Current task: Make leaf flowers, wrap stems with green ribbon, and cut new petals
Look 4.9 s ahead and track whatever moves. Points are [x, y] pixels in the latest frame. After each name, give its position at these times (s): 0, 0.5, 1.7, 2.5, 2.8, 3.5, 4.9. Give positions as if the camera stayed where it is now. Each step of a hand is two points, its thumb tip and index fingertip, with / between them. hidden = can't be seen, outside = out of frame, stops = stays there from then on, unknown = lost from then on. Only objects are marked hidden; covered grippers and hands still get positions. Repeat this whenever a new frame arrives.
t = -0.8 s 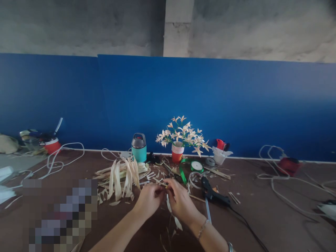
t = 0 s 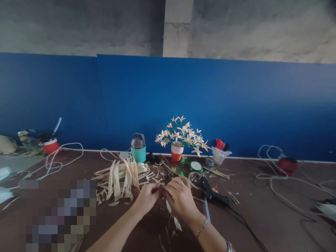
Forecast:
left hand: [163, 190]/[166, 196] [160, 190]/[163, 196] [161, 188]/[163, 190] [164, 185]/[166, 186] [167, 188]/[168, 183] [164, 187]/[167, 194] [164, 192]/[168, 189]
right hand: [167, 190]/[162, 192] [169, 191]/[167, 195] [171, 186]/[169, 191] [167, 184]/[164, 184] [165, 186]/[165, 194] [170, 185]/[168, 189] [170, 180]/[177, 192]

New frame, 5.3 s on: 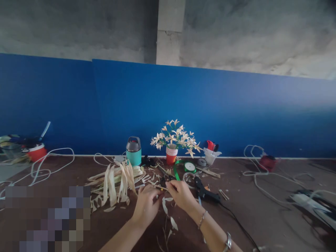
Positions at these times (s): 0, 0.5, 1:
black hot glue gun: [203, 191] [201, 190] [199, 182]
right hand: [166, 183]/[172, 195] [214, 201]/[205, 189] [201, 188]/[198, 181]

